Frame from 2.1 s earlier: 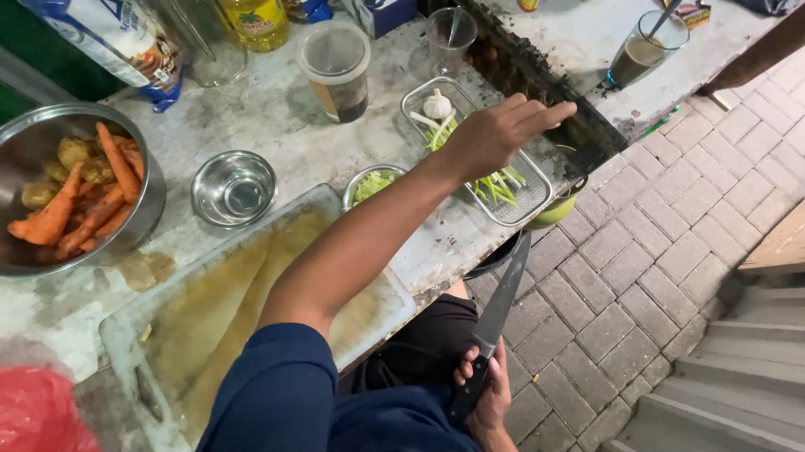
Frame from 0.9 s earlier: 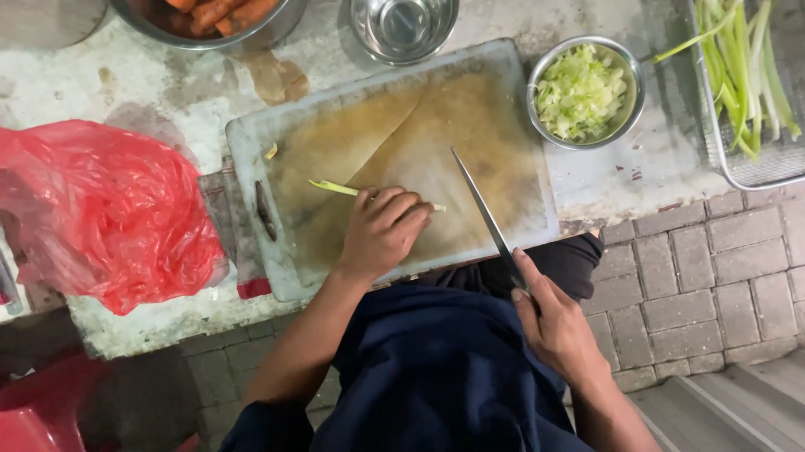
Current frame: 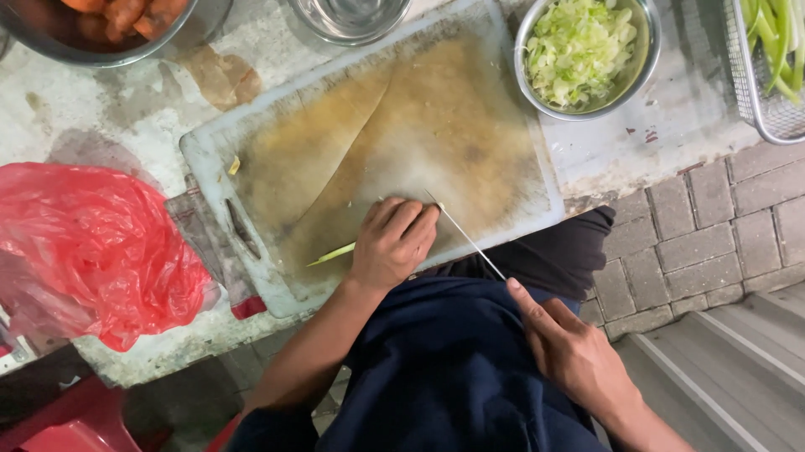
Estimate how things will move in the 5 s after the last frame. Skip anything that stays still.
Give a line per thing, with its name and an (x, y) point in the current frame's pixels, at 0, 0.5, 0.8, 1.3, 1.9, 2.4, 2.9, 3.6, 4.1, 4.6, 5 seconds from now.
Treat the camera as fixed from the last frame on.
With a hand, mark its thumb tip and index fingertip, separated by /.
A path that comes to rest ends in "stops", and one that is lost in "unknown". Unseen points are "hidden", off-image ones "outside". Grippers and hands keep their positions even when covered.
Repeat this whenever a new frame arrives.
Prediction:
kitchen knife with black handle: (487, 259) (486, 262) (475, 246) (475, 249) (484, 259) (475, 235) (486, 261) (466, 229) (485, 262) (465, 242) (481, 235)
right hand: (530, 325)/(514, 285) (529, 333)/(513, 288) (520, 316)/(500, 269) (522, 321)/(502, 271) (531, 335)/(513, 284) (521, 305)/(502, 256) (531, 334)/(514, 284) (520, 288)/(490, 247) (533, 336)/(514, 286) (514, 308)/(488, 255) (526, 303)/(507, 254)

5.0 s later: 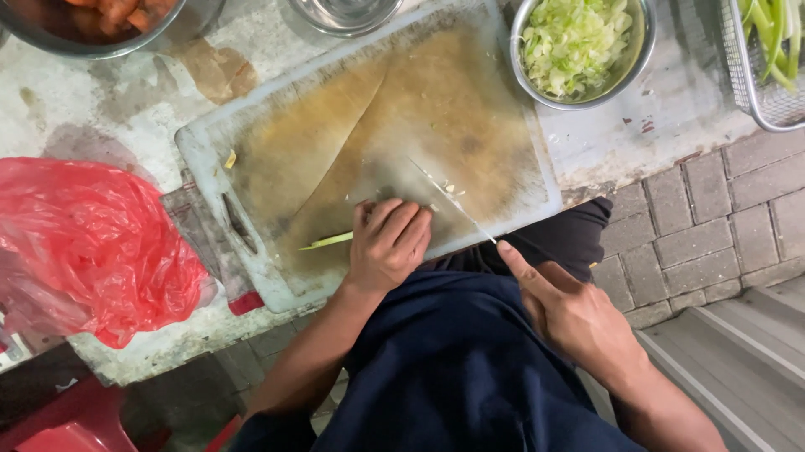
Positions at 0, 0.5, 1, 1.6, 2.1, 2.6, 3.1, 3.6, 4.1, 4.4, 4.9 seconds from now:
kitchen knife with black handle: (479, 227) (487, 258) (461, 235) (502, 243) (554, 242) (740, 234) (522, 266) (493, 260) (567, 230) (638, 224) (503, 233)
single green onion stalk: (348, 236) (348, 236) (348, 236) (309, 232) (328, 227) (328, 227) (328, 227) (328, 227) (328, 227) (328, 227) (279, 251)
left hand: (421, 206)/(423, 220) (415, 207)/(423, 219) (416, 208)/(423, 221) (388, 207)/(393, 203) (527, 253)/(534, 208) (550, 67)/(567, 43) (436, 207)/(443, 187) (450, 192)/(453, 183) (562, 120)/(556, 143) (564, 43)/(572, 49) (375, 198)/(371, 191)
right hand: (525, 295)/(505, 246) (534, 329)/(516, 279) (512, 298)/(488, 249) (550, 302)/(523, 265) (602, 288)/(568, 268) (739, 314)/(747, 277) (554, 316)/(548, 270) (524, 305)/(514, 259) (584, 287)/(592, 239) (633, 280)/(660, 227) (533, 288)/(529, 244)

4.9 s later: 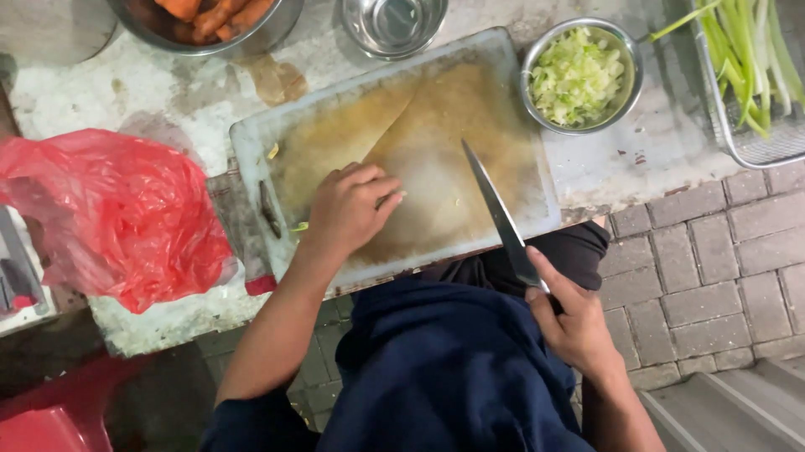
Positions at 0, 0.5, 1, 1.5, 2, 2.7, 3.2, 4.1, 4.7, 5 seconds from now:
kitchen knife with black handle: (511, 239) (488, 237) (483, 250) (490, 266) (485, 258) (489, 266) (468, 239) (488, 266) (477, 248) (481, 252)
single green onion stalk: (309, 226) (345, 207) (371, 209) (371, 208) (371, 208) (370, 210) (371, 210) (371, 211) (379, 212) (378, 216)
left hand: (398, 195)/(396, 189) (414, 194)/(413, 197) (432, 199)/(434, 207) (427, 198)/(433, 203) (430, 197)/(433, 203) (427, 201)/(433, 205) (427, 199)/(433, 205) (430, 199)/(433, 204) (439, 197)/(443, 200) (441, 197)/(442, 206)
right hand: (535, 292)/(533, 250) (521, 301)/(515, 258) (521, 311)/(503, 271) (532, 331)/(514, 289) (524, 330)/(508, 281) (531, 329)/(514, 289) (508, 298)/(489, 256) (537, 329)/(513, 291) (520, 311)/(502, 271) (530, 323)/(505, 275)

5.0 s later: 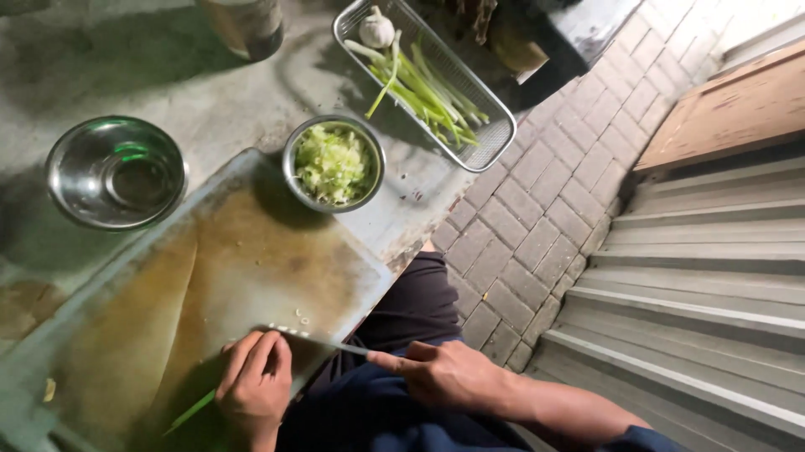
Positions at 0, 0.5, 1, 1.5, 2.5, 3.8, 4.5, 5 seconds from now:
kitchen knife with black handle: (342, 347) (345, 347) (338, 343) (349, 321) (349, 346) (384, 296) (496, 240) (462, 266)
single green onion stalk: (209, 398) (203, 397) (211, 390) (220, 383) (231, 379) (239, 355) stops
left hand: (270, 329)/(277, 336) (269, 326)/(276, 334) (279, 331)/(285, 337) (272, 337)/(280, 336) (267, 343)/(274, 348) (318, 309)/(315, 287) (368, 203)/(355, 149) (330, 179)/(317, 191)
right hand: (417, 378)/(372, 354) (417, 379)/(374, 355) (407, 374)/(367, 351) (414, 352)/(381, 331) (416, 372)/(377, 356) (427, 323)/(404, 320) (528, 289)/(513, 274) (494, 312)/(484, 296)

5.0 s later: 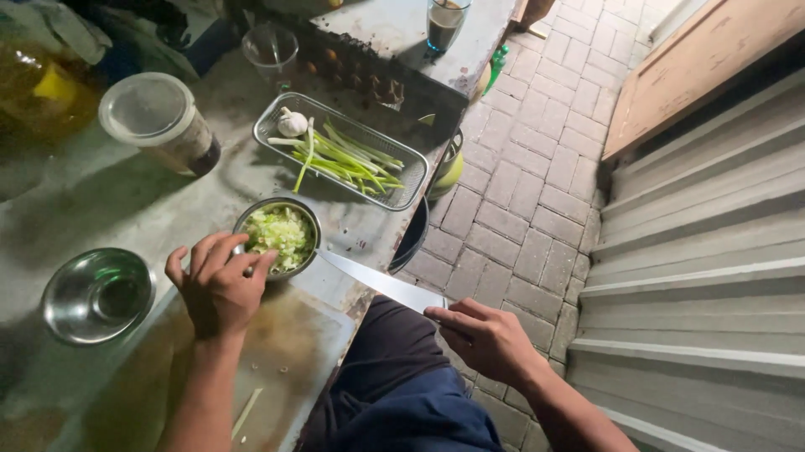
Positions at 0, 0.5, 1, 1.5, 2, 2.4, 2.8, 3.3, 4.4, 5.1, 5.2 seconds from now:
kitchen knife with black handle: (402, 293) (385, 307) (379, 322) (354, 336) (377, 354) (377, 351) (378, 352) (356, 342) (355, 340) (352, 347) (351, 348)
single green onion stalk: (243, 418) (243, 418) (242, 416) (232, 421) (248, 388) (242, 390) (241, 391) (232, 391) (228, 391) stops
left hand: (271, 249)/(260, 262) (220, 316)/(219, 324) (250, 411)/(231, 405) (267, 382)/(266, 389) (301, 339)/(310, 338) (301, 330)/(312, 327) (297, 326)/(307, 331) (306, 321)/(312, 324) (291, 337)/(300, 337) (287, 338)/(296, 342) (285, 339)/(295, 343)
right hand: (444, 326)/(427, 314) (432, 343)/(417, 327) (420, 354)/(400, 327) (399, 366)/(374, 340) (424, 386)/(399, 367) (433, 380)/(404, 364) (435, 386)/(404, 359) (412, 376)/(379, 349) (416, 370)/(382, 348) (410, 376)/(378, 355) (410, 376)/(377, 356)

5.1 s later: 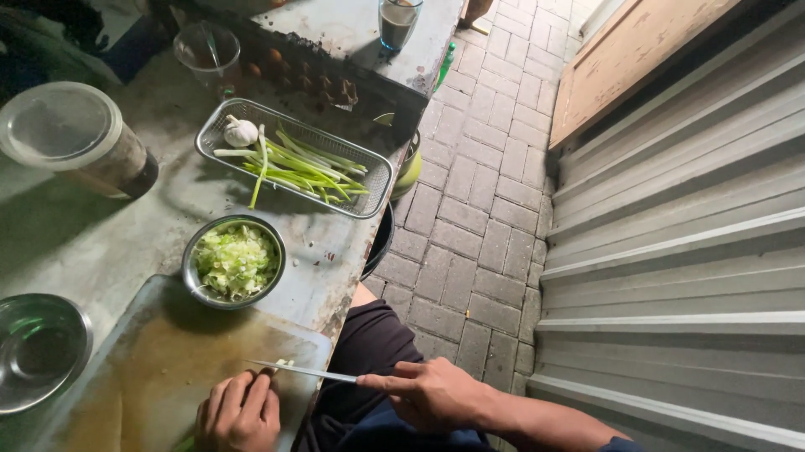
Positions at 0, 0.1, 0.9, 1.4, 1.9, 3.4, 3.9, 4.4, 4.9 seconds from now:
kitchen knife with black handle: (331, 375) (331, 377) (327, 375) (328, 374) (346, 366) (324, 371) (327, 375) (319, 376) (327, 374)
left hand: (258, 375)/(268, 378) (256, 377)/(268, 379) (261, 376)/(269, 384) (267, 372)/(270, 385) (256, 377)/(263, 388) (258, 383)/(272, 380) (256, 382)/(267, 381) (251, 383)/(263, 381) (240, 391)/(257, 396)

